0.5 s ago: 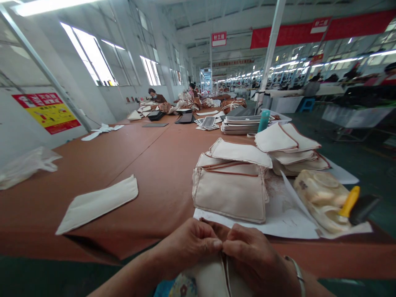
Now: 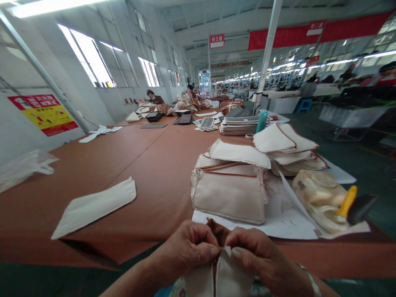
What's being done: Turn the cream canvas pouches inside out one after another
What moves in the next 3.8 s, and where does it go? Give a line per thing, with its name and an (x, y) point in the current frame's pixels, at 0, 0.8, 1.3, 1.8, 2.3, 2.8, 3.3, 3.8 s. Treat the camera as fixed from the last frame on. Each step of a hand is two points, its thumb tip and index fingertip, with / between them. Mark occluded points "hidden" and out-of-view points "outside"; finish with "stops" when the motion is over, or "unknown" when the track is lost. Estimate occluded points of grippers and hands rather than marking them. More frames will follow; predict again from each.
cream canvas pouch with brown trim: (218, 274) (216, 276) (216, 280) (219, 283) (228, 282) (220, 284) (224, 288) (219, 285)
left hand: (224, 253)/(214, 259) (222, 257)/(215, 263) (215, 263)/(214, 266) (216, 260)/(215, 265) (215, 263)/(215, 270) (219, 262)/(215, 271) (217, 265)/(215, 275) (223, 242)/(228, 277)
right hand: (234, 250)/(231, 258) (226, 263)/(229, 258) (229, 268)/(230, 263) (228, 265)/(237, 268) (227, 250)/(237, 272) (227, 262)/(237, 276) (229, 266)/(237, 282) (234, 264)/(246, 282)

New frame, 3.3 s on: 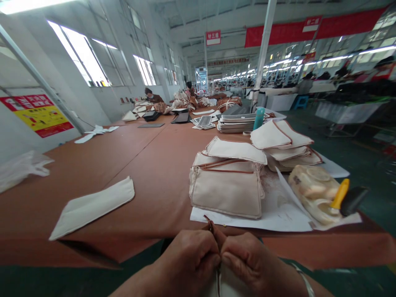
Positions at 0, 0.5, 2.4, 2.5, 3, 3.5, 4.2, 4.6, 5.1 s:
cream canvas pouch with brown trim: (220, 279) (215, 276) (208, 257) (215, 256) (214, 263) (214, 262) (231, 279) (229, 281) (235, 287)
left hand: (213, 258)/(211, 267) (218, 235)/(223, 268) (220, 295)/outside (225, 293)/outside (196, 236)/(197, 240) (209, 245)/(215, 248) (252, 278)/(246, 269) (243, 268)/(231, 268) (250, 274)/(242, 272)
right hand: (225, 258)/(233, 273) (229, 256)/(241, 272) (217, 268)/(204, 236) (213, 276)/(196, 255) (232, 242)/(233, 249) (232, 228)/(233, 233) (239, 252)/(226, 235) (228, 249)/(227, 259) (231, 243)/(229, 254)

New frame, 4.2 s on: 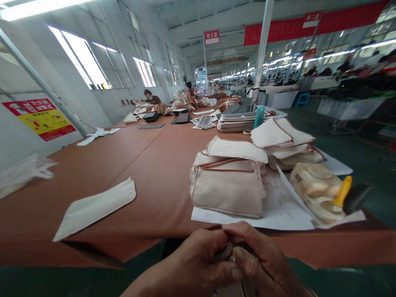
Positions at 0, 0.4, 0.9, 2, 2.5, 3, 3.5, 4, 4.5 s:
cream canvas pouch with brown trim: (230, 279) (228, 281) (235, 287) (232, 282) (233, 283) (232, 284) (232, 284) stops
left hand: (251, 278)/(245, 269) (241, 268)/(230, 268) (249, 274)/(241, 272) (236, 260)/(226, 269) (235, 256)/(225, 269) (231, 257)/(226, 271) (225, 257)/(222, 269) (222, 260)/(218, 269) (222, 259)/(220, 268)
right hand: (238, 252)/(225, 235) (228, 249)/(227, 259) (231, 243)/(229, 254) (230, 242)/(228, 256) (230, 241)/(230, 257) (229, 243)/(230, 262) (228, 244)/(228, 261) (227, 245)/(228, 263) (227, 243)/(231, 264)

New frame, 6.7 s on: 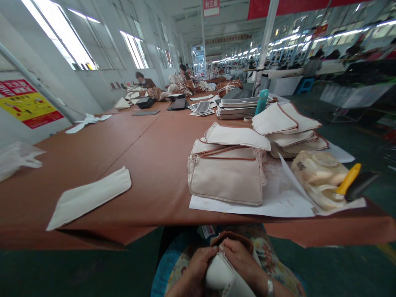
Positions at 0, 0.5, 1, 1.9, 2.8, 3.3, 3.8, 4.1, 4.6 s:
cream canvas pouch with brown trim: (226, 272) (226, 272) (227, 274) (238, 282) (245, 287) (245, 285) (243, 286) (244, 285) (248, 286)
left hand: (222, 250)/(219, 259) (220, 249)/(221, 254) (220, 253)/(218, 259) (231, 258)/(230, 266) (229, 253)/(234, 261) (234, 260)/(239, 267) (248, 259)/(241, 269) (252, 263)/(242, 266) (241, 262)/(239, 274)
right hand: (218, 245)/(217, 256) (218, 245)/(219, 257) (219, 245)/(219, 257) (243, 248)/(244, 266) (243, 253)/(250, 265) (244, 252)/(246, 257) (260, 270)/(254, 276) (262, 266)/(258, 267) (251, 257)/(267, 274)

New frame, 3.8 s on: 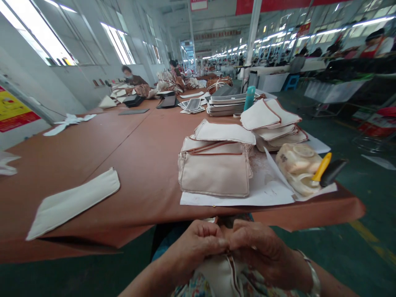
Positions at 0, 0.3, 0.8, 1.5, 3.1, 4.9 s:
cream canvas pouch with brown trim: (223, 269) (223, 268) (226, 268) (226, 263) (208, 256) hidden
left hand: (228, 245)/(223, 254) (231, 248)/(224, 252) (223, 249)/(220, 259) (226, 247)/(215, 255) (210, 218)/(201, 241) unknown
right hand: (238, 253)/(232, 259) (241, 250)/(236, 251) (230, 243)/(244, 257) (226, 243)/(235, 254) (212, 252)/(216, 254) unknown

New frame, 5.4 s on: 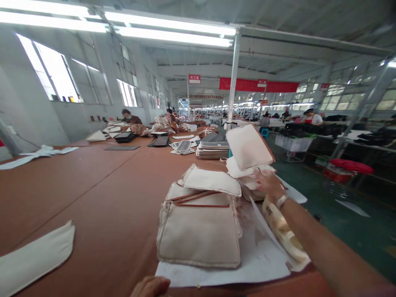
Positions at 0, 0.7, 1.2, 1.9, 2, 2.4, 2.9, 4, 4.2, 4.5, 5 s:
cream canvas pouch with brown trim: (249, 148) (256, 164) stops
cream canvas pouch with brown trim: (199, 234) (197, 245) (171, 275) outside outside outside outside outside outside outside outside
right hand: (253, 171)/(252, 171) (216, 260)/(212, 245) unknown

